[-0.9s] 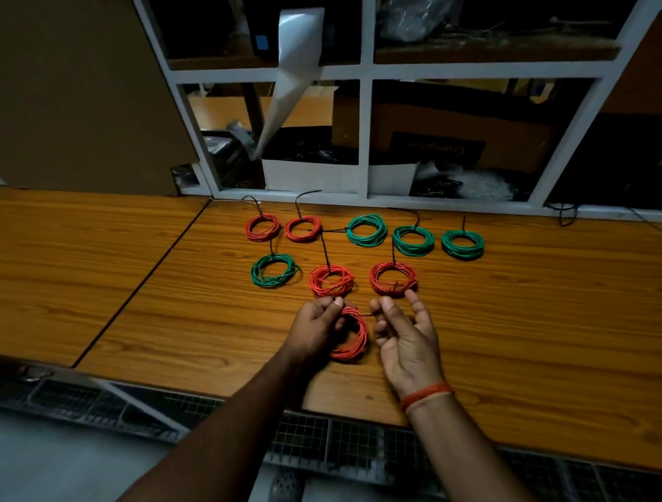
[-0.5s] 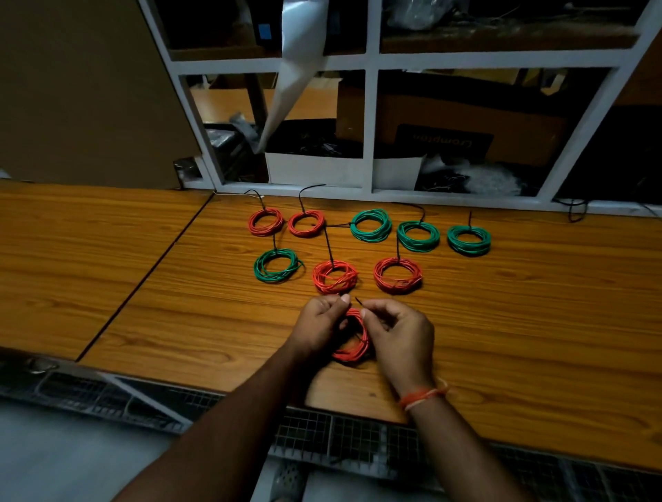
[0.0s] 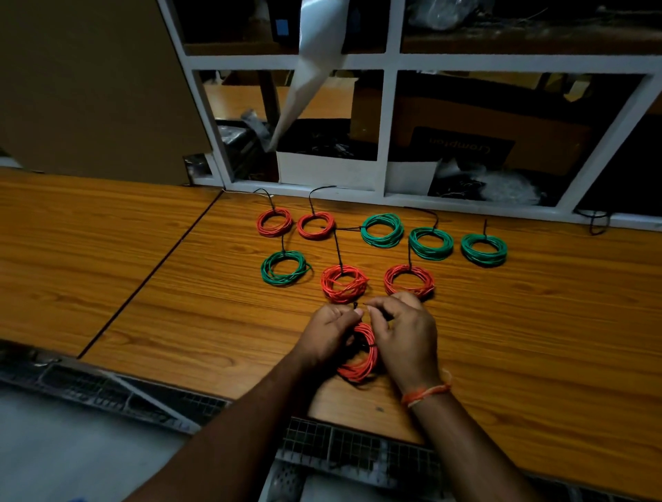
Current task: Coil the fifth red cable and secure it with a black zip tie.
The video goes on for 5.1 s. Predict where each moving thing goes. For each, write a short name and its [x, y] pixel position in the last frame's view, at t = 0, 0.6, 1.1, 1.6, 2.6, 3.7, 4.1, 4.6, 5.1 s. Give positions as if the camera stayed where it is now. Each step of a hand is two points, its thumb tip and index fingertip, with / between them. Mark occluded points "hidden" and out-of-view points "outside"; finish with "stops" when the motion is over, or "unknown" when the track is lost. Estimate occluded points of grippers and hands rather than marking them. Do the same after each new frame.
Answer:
red cable coil: [356, 352] [356, 353] [356, 354] [356, 354] [360, 361] [361, 354] [361, 348] [300, 306] [241, 265]
black zip tie: [356, 306] [355, 305] [356, 305] [355, 305] [364, 313] [374, 292] [362, 282] [278, 248] [231, 222]
left hand: [364, 310]/[354, 334] [362, 309]/[358, 330] [363, 310]/[358, 333] [363, 309]/[361, 331] [369, 322]/[364, 336] [370, 316]/[376, 326] [364, 310]/[370, 321] [292, 272]/[307, 280] [232, 246]/[244, 240]
right hand: [373, 310]/[369, 303] [367, 308]/[362, 305] [361, 304]/[358, 303] [361, 305]/[361, 307] [362, 306]/[366, 313] [393, 253]/[388, 257] [369, 264]/[365, 261] [317, 292]/[316, 289] [251, 266]/[251, 262]

